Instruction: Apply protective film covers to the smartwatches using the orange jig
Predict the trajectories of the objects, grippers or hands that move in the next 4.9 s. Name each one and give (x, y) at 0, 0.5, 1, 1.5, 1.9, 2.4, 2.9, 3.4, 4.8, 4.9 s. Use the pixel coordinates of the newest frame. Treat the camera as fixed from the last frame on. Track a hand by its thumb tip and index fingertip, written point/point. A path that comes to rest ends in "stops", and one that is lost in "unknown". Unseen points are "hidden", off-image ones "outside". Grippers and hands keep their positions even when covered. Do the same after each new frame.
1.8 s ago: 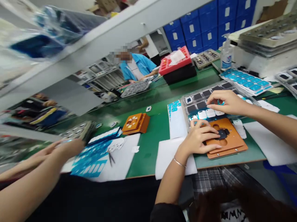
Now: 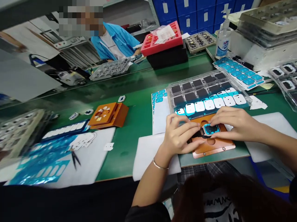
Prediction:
white smartwatch case with blue rim: (211, 129) (208, 131) (208, 131) (208, 131) (208, 131) (208, 130) (197, 127) (200, 133) stops
left hand: (204, 141)/(203, 131) (183, 127)/(192, 125) (180, 124)/(191, 124) (158, 123)/(176, 127) (157, 125)/(177, 125) (198, 134)/(196, 123) (195, 140)/(196, 118) (200, 149)/(199, 123) (196, 148)/(197, 120) (194, 145)/(197, 119)
right hand: (213, 134)/(211, 128) (207, 137)/(208, 130) (209, 143)/(201, 120) (189, 159)/(169, 121) (186, 153)/(170, 122) (208, 140)/(207, 128) (199, 130)/(197, 124) (197, 128)/(199, 128) (204, 130)/(200, 124) (204, 130)/(201, 125)

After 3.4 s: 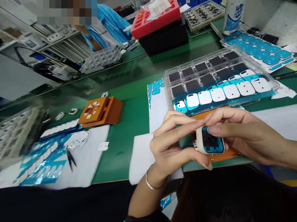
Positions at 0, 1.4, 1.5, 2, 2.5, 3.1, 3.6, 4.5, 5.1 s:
white smartwatch case with blue rim: (210, 140) (213, 138) (212, 138) (211, 134) (215, 136) (213, 138) (209, 137) (210, 134) (211, 135)
left hand: (213, 170)/(208, 123) (205, 166)/(206, 119) (202, 162)/(206, 118) (197, 152)/(204, 117) (206, 159)/(207, 117) (207, 165)/(206, 122) (196, 166)/(198, 119) (198, 143)/(202, 146) (202, 147)/(191, 144)
right hand: (206, 134)/(207, 130) (219, 138)/(211, 125) (219, 138)/(211, 126) (218, 130)/(209, 125) (221, 148)/(211, 125) (218, 131)/(201, 122) (222, 141)/(199, 122) (224, 146)/(203, 119) (225, 151)/(205, 120)

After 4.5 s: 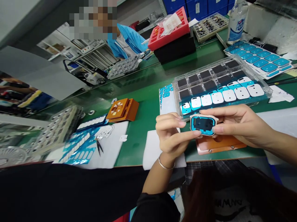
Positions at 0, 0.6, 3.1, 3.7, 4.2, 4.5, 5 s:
white smartwatch case with blue rim: (203, 125) (203, 125) (207, 142) (209, 139) (210, 141) (211, 142) (213, 144)
left hand: (195, 132)/(198, 135) (198, 135)/(191, 133) (222, 168)/(202, 155) (199, 143)/(203, 143) (198, 148)/(206, 149) (195, 146)/(203, 152) (195, 147)/(201, 159)
right hand: (209, 131)/(198, 114) (209, 134)/(198, 114) (204, 136)/(195, 130) (206, 135)/(197, 127) (207, 134)/(199, 128) (206, 133)/(200, 128) (207, 134)/(202, 128)

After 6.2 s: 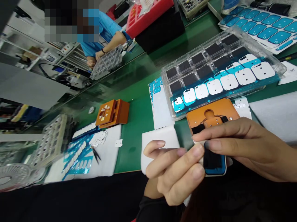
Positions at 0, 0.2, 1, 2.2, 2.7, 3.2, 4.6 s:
white smartwatch case with blue rim: (214, 158) (202, 153) (192, 122) (210, 124) (203, 136) (206, 145) (139, 107)
white die-cut liner: hidden hidden hidden (212, 120) (203, 134) (212, 152) hidden
left hand: (199, 155)/(199, 148) (208, 154)/(194, 134) (198, 134)/(198, 97) (209, 151)/(204, 107) (204, 150)/(200, 117) (207, 160)/(206, 155) (144, 105)/(136, 101)
right hand: (204, 149)/(193, 141) (208, 144)/(189, 132) (203, 137)/(192, 136) (207, 129)/(211, 121) (206, 137)/(209, 126) (210, 141)/(211, 149) (258, 101)/(251, 114)

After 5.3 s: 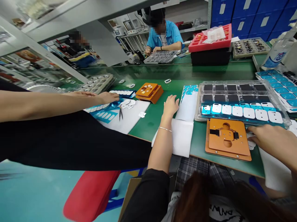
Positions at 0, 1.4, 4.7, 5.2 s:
blue strip of white film covers: (240, 112) (240, 112) (237, 87) (226, 98)
left hand: (178, 100)/(177, 96) (171, 79)/(168, 77) (214, 101)/(219, 93) (206, 92)/(204, 92)
right hand: (255, 134)/(250, 136) (288, 102)/(289, 90) unknown

